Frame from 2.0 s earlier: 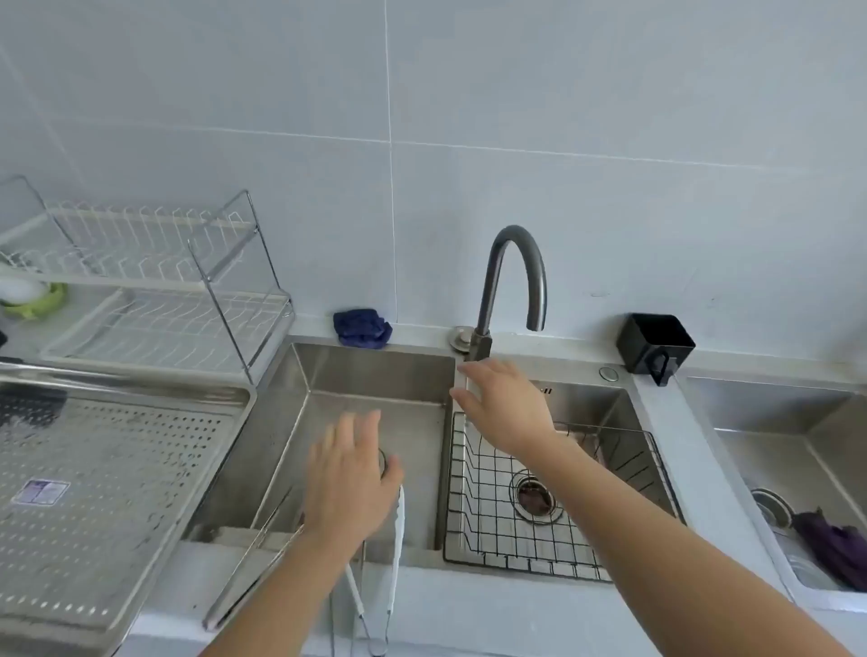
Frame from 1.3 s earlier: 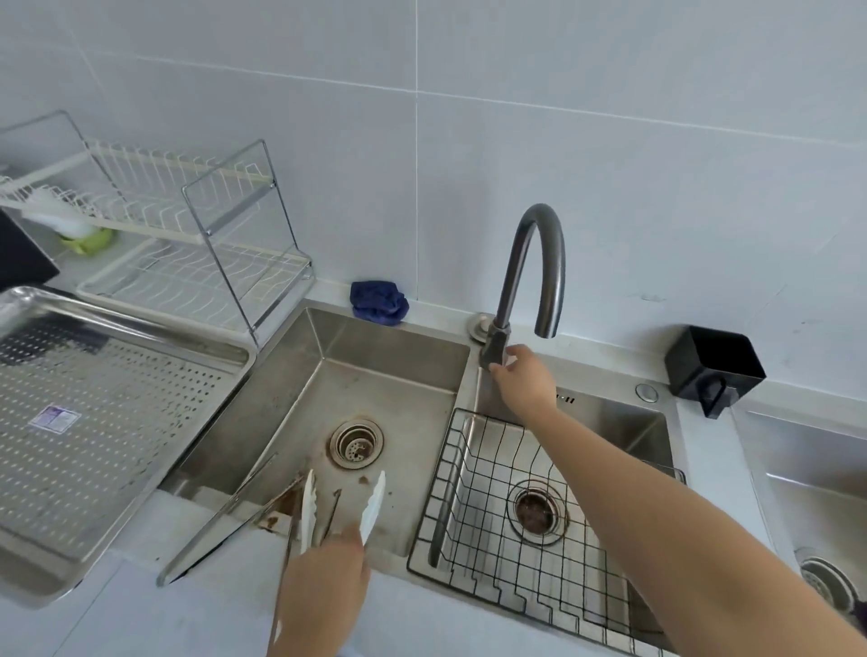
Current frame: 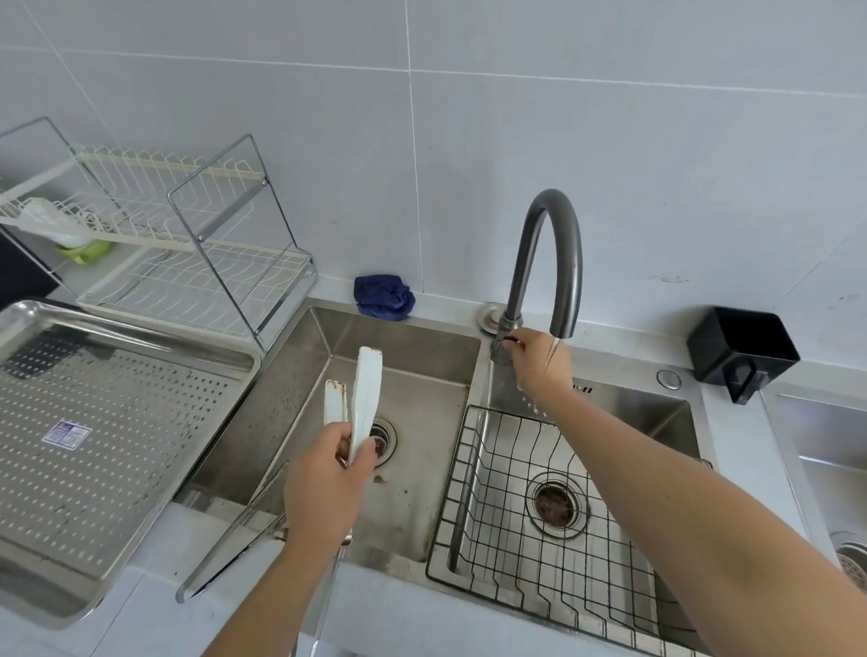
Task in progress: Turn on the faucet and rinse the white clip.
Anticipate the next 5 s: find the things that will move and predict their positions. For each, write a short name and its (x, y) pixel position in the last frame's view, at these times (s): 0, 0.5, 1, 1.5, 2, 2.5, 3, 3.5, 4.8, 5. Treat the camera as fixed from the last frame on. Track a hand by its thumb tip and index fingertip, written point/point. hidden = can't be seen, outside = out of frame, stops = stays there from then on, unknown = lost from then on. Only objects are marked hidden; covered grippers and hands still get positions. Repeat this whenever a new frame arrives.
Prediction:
white plastic tongs: (352, 433) (384, 421) (389, 422) (450, 465) (464, 447) (469, 440) (481, 429) (482, 415) (508, 411) (505, 406)
left hand: (367, 440)/(362, 445) (394, 437)/(393, 442) (400, 435)/(400, 441) (457, 461)/(459, 462) (468, 468)/(477, 472) (472, 454)/(478, 458) (480, 445)/(484, 457) (481, 426)/(485, 434) (507, 435)/(505, 426) (501, 436)/(504, 440)
right hand: (511, 338)/(507, 347) (519, 342)/(510, 353) (518, 341)/(512, 358) (482, 419)/(465, 427) (506, 403)/(495, 421) (502, 419)/(491, 411) (519, 411)/(508, 418) (521, 414)/(514, 410) (528, 419)/(533, 413) (512, 417)/(513, 412)

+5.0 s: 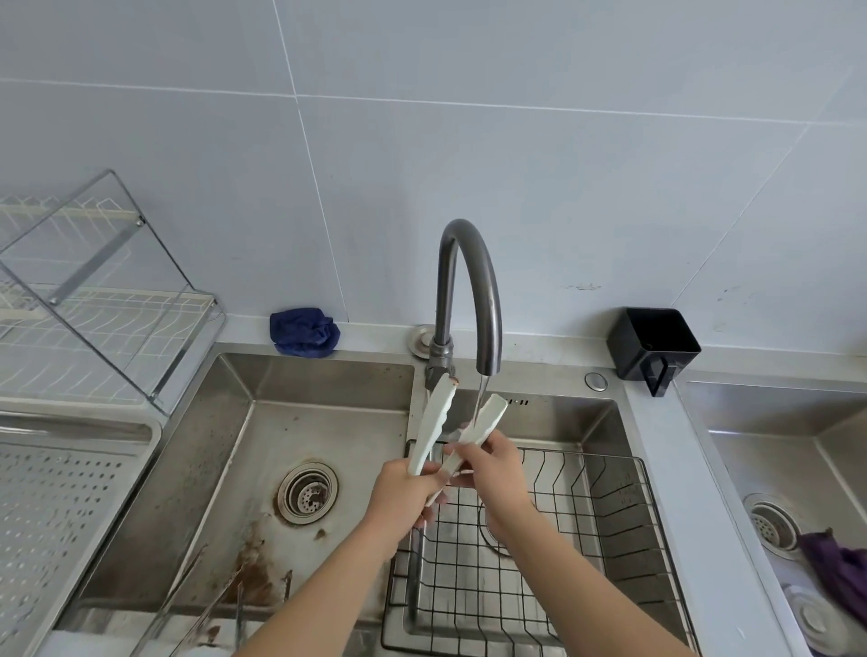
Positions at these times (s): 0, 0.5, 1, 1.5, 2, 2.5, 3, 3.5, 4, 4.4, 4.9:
white plastic tongs: (444, 444) (441, 478) (437, 477) (428, 469) (420, 454) (431, 446) (440, 450) (423, 422) (446, 435) (426, 468) (423, 485)
left hand: (445, 473)/(449, 476) (455, 507)/(455, 508) (458, 507)/(457, 511) (450, 490)/(440, 499) (430, 456)/(436, 480) (416, 427)/(440, 459) (424, 434)/(438, 440) (397, 404)/(416, 401) (436, 425)/(452, 438) (407, 497)/(429, 493) (430, 498)/(439, 489)
right hand: (454, 451)/(454, 446) (506, 383)/(483, 436) (490, 390)/(482, 431) (487, 386)/(462, 422) (451, 392)/(435, 399) (431, 424)/(428, 433) (486, 442)/(486, 421) (465, 421)/(465, 402) (461, 434)/(473, 433) (444, 469)/(437, 441) (457, 437)/(452, 448)

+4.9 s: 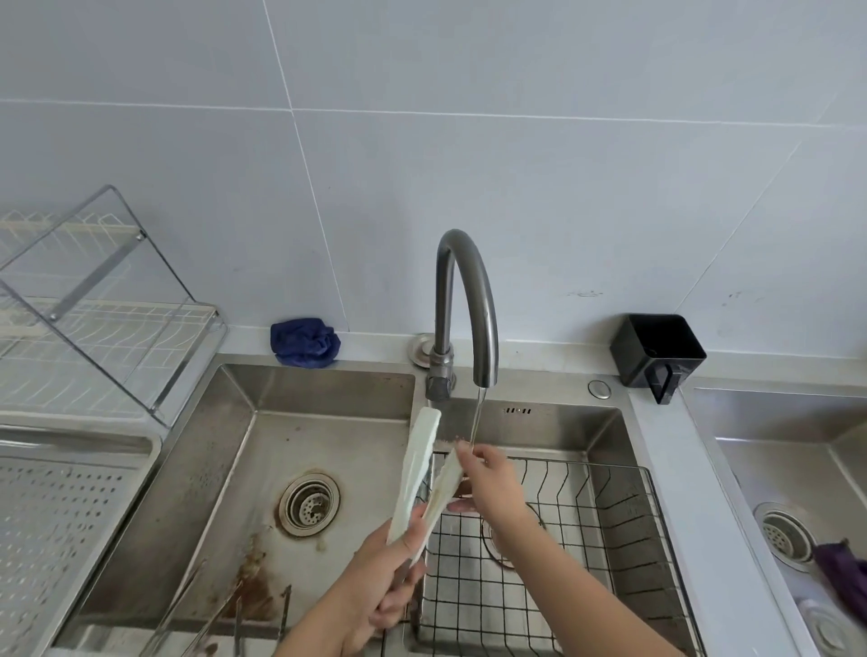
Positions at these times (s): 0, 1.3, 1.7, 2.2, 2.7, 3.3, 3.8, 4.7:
white plastic tongs: (423, 499) (421, 483) (417, 480) (412, 481) (419, 468) (436, 460) (424, 482) (454, 471)
left hand: (428, 512)/(439, 503) (414, 502)/(426, 511) (409, 494)/(419, 526) (399, 487)/(407, 508) (404, 467)/(406, 494) (447, 473)/(438, 491) (421, 524)/(432, 530) (438, 458)/(469, 494)
right hand: (457, 448)/(453, 459) (461, 450)/(451, 464) (463, 453)/(450, 462) (460, 446)/(457, 464) (467, 452)/(463, 435) (457, 406)/(472, 424) (444, 422)/(441, 413) (454, 398)/(430, 400)

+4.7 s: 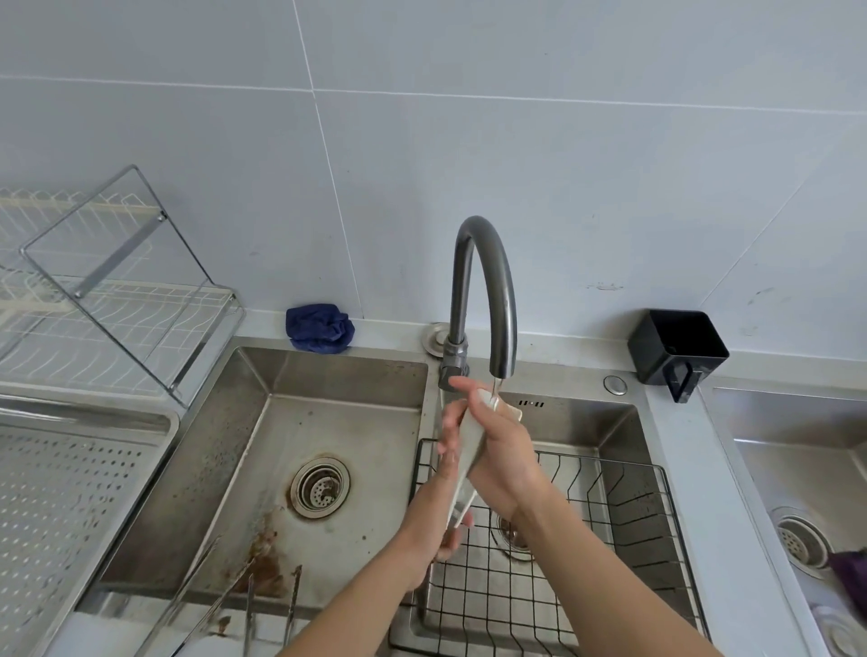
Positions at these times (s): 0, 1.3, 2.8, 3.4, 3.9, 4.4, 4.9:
white plastic tongs: (466, 461) (492, 473) (525, 498) (509, 512) (490, 497) (495, 485) (489, 466)
left hand: (451, 447)/(480, 484) (464, 423)/(472, 403) (483, 439)/(496, 441) (486, 451)/(496, 452) (480, 442)/(491, 457) (475, 398)/(505, 423) (484, 416)/(487, 414)
right hand: (469, 388)/(444, 389) (494, 442)/(498, 462) (522, 443)/(513, 448) (496, 462)/(497, 481) (485, 455)/(478, 468) (476, 448)/(479, 435) (456, 442)/(478, 442)

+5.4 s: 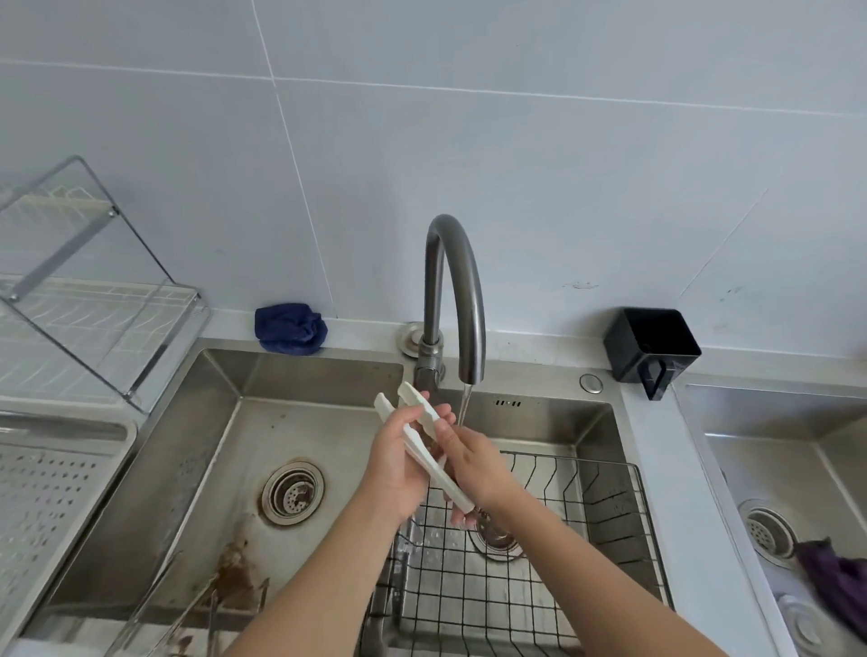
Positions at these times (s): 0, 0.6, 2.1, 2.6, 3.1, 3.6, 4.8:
white plastic tongs: (432, 454) (442, 514) (431, 417) (419, 422) (445, 469) (481, 509) (582, 577)
left hand: (430, 408)/(435, 400) (461, 459)/(454, 451) (440, 393)/(435, 388) (412, 377)/(421, 376) (390, 386)/(424, 390) (424, 438)/(439, 437) (427, 553)/(425, 512)
right hand: (432, 420)/(427, 449) (445, 503)/(442, 533) (429, 449)/(437, 412) (419, 458)/(442, 435) (450, 534)/(445, 482) (477, 561)/(457, 520) (552, 588)/(621, 546)

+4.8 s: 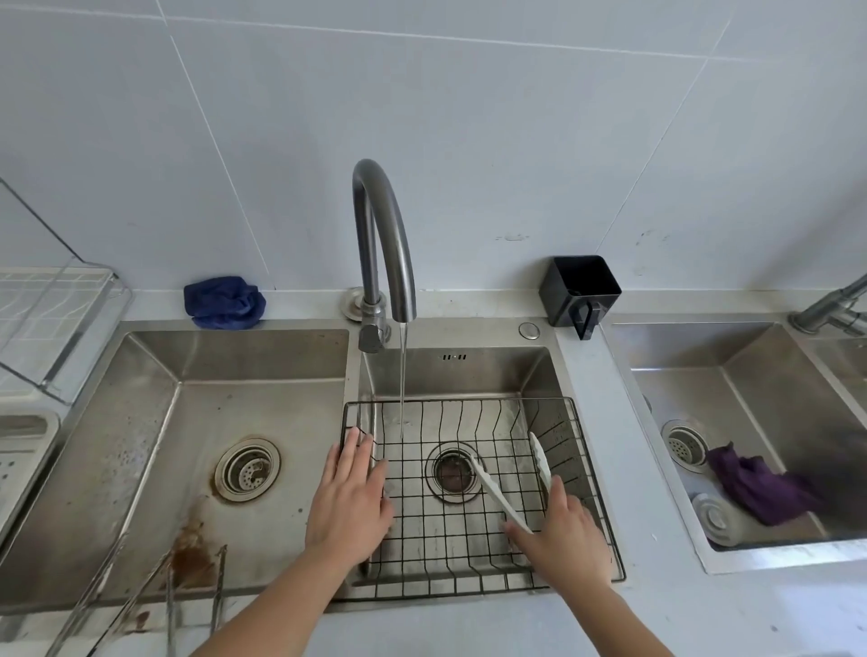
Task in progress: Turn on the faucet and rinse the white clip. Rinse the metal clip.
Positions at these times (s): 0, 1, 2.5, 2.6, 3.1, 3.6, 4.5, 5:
short metal tongs: (194, 607) (194, 607) (353, 527) (363, 518) (382, 464) (381, 462) (380, 462) (377, 454)
left hand: (385, 501)/(381, 465) (309, 542)/(294, 507) (351, 502)/(350, 515) (354, 491)/(362, 503) (390, 483)/(388, 493) (382, 478)/(386, 491) (373, 454)/(385, 471) (359, 447)/(376, 462)
right hand: (502, 512)/(560, 469) (412, 516)/(423, 490) (387, 448)/(377, 439) (386, 450)/(372, 451) (393, 398)/(382, 406) (388, 404)/(378, 404) (398, 400)/(387, 399) (407, 372)/(398, 395)

